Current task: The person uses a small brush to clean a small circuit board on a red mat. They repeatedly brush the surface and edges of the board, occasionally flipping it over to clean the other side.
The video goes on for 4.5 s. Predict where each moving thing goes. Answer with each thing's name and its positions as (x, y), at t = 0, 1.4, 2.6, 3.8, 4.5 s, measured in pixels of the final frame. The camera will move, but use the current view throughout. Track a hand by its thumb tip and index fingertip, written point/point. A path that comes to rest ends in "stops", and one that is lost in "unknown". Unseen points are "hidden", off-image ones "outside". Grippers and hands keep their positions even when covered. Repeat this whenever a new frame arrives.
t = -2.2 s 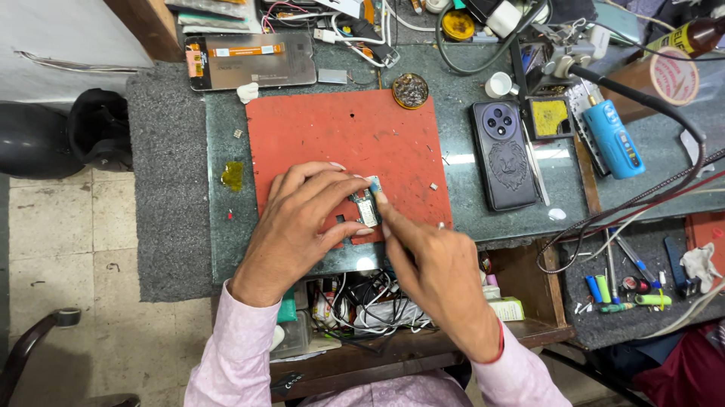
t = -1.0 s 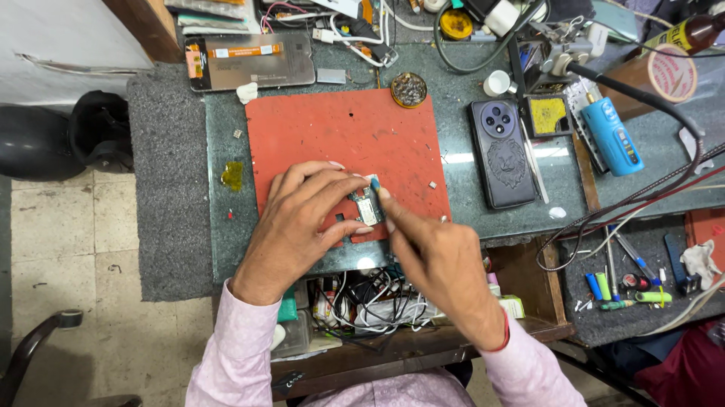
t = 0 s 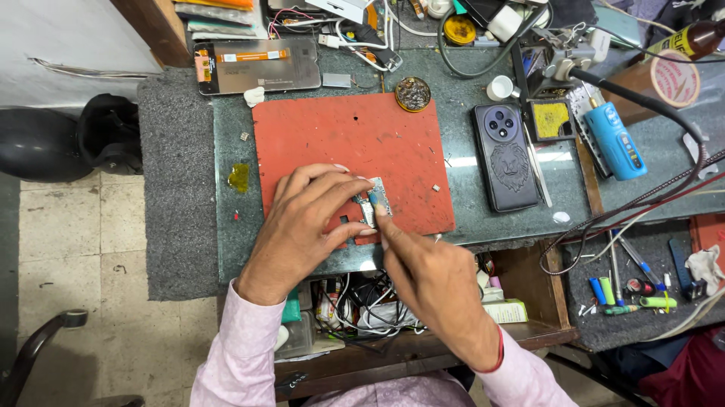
small blue-headed brush: (374, 199) (382, 193) (374, 202) (381, 190) (388, 213)
right hand: (392, 242)/(382, 202) (404, 239)/(391, 201) (390, 242)/(381, 202) (400, 235)/(388, 198) (404, 258)/(394, 216)

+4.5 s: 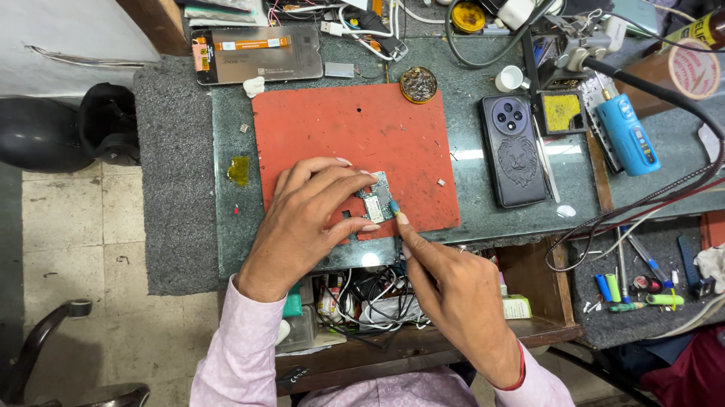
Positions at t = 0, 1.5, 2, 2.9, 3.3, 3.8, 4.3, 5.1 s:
small blue-headed brush: (394, 208) (385, 195) (383, 188) (378, 186) (378, 174) (384, 180) (388, 187) (393, 212)
right hand: (410, 254)/(400, 211) (403, 243)/(393, 205) (400, 238)/(391, 200) (394, 232)/(384, 192) (394, 225)/(385, 189) (401, 223)/(391, 185) (405, 231)/(394, 194) (407, 263)/(397, 218)

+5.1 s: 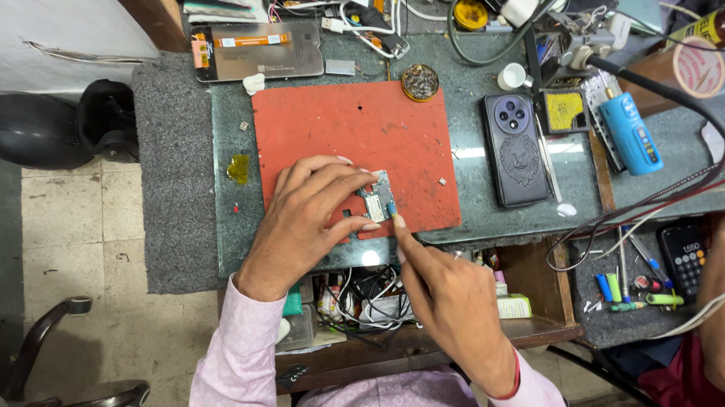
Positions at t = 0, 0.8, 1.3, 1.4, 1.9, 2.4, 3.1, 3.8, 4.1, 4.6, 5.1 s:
small blue-headed brush: (393, 210) (391, 205) (394, 207) (389, 191) (390, 204) (391, 215) (391, 215) (385, 185) (389, 184) (387, 180) (391, 193)
right hand: (407, 261)/(397, 217) (397, 259)/(396, 210) (403, 256)/(398, 212) (403, 244)/(397, 203) (414, 251)/(400, 209) (416, 256)/(399, 218) (420, 259)/(401, 219) (407, 228)/(394, 191) (410, 228)/(398, 189) (404, 234)/(394, 197) (408, 235)/(397, 195)

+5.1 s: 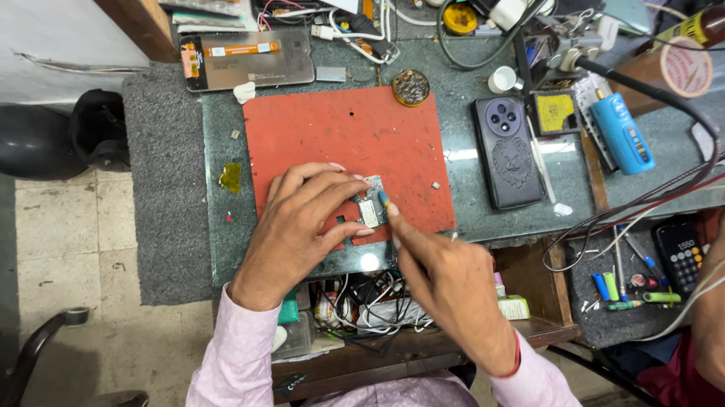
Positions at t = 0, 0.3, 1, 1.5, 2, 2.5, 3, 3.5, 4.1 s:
small blue-headed brush: (384, 199) (388, 204) (389, 213) (383, 211) (379, 216) (381, 216) (383, 219) (381, 217) (386, 210)
right hand: (402, 240)/(390, 201) (406, 246)/(396, 208) (402, 259)/(395, 222) (399, 257)/(388, 220) (396, 256)/(386, 215) (399, 260)/(389, 219) (401, 261)/(390, 220) (399, 264)/(391, 217) (405, 259)/(395, 216)

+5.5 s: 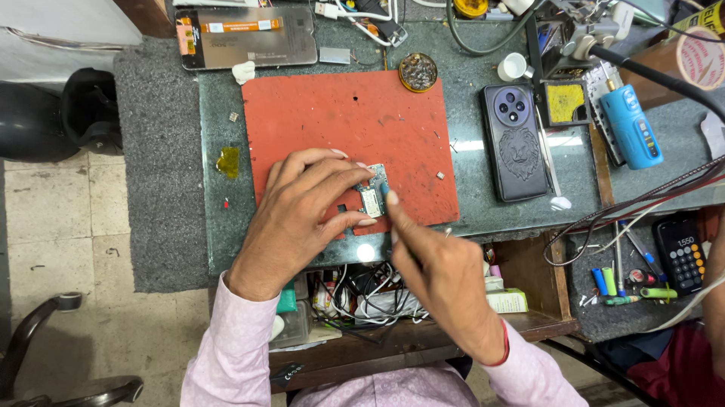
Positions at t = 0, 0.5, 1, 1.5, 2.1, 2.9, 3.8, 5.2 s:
small blue-headed brush: (385, 190) (378, 186) (375, 184) (374, 182) (372, 179) (362, 178) (363, 184) (375, 167)
left hand: (368, 226)/(366, 173) (364, 225)/(367, 173) (367, 226)/(367, 172) (368, 227)/(366, 173) (365, 225)/(364, 169) (366, 228)/(366, 162) (365, 228)/(361, 162) (365, 224)/(360, 159)
right hand: (400, 235)/(393, 191) (394, 233)/(386, 187) (393, 230)/(385, 183) (392, 225)/(383, 182) (391, 229)/(380, 187) (379, 225)/(368, 184) (381, 228)/(373, 187) (388, 212)/(380, 171)

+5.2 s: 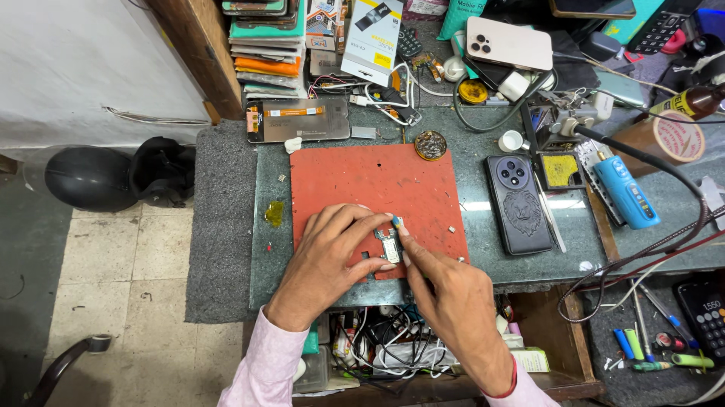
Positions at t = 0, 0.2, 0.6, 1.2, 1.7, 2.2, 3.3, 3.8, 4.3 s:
small blue-headed brush: (399, 224) (400, 230) (399, 228) (396, 226) (400, 235) (416, 230) (412, 230) (404, 229) (407, 235)
small circuit board: (391, 242) (392, 242) (391, 243) (392, 243) (393, 241) (395, 239) (390, 224) stops
left hand: (389, 272)/(387, 217) (388, 272)/(387, 216) (390, 272)/(387, 219) (387, 270)/(387, 219) (388, 271)/(386, 220) (387, 267)/(386, 209) (387, 252)/(374, 178) (383, 251)/(373, 181) (383, 252)/(376, 188)
right hand: (409, 263)/(403, 228) (414, 274)/(406, 237) (411, 269)/(403, 235) (407, 271)/(400, 237) (413, 275)/(407, 239) (431, 269)/(427, 235) (435, 272)/(427, 239) (420, 271)/(411, 239) (418, 278)/(412, 242)

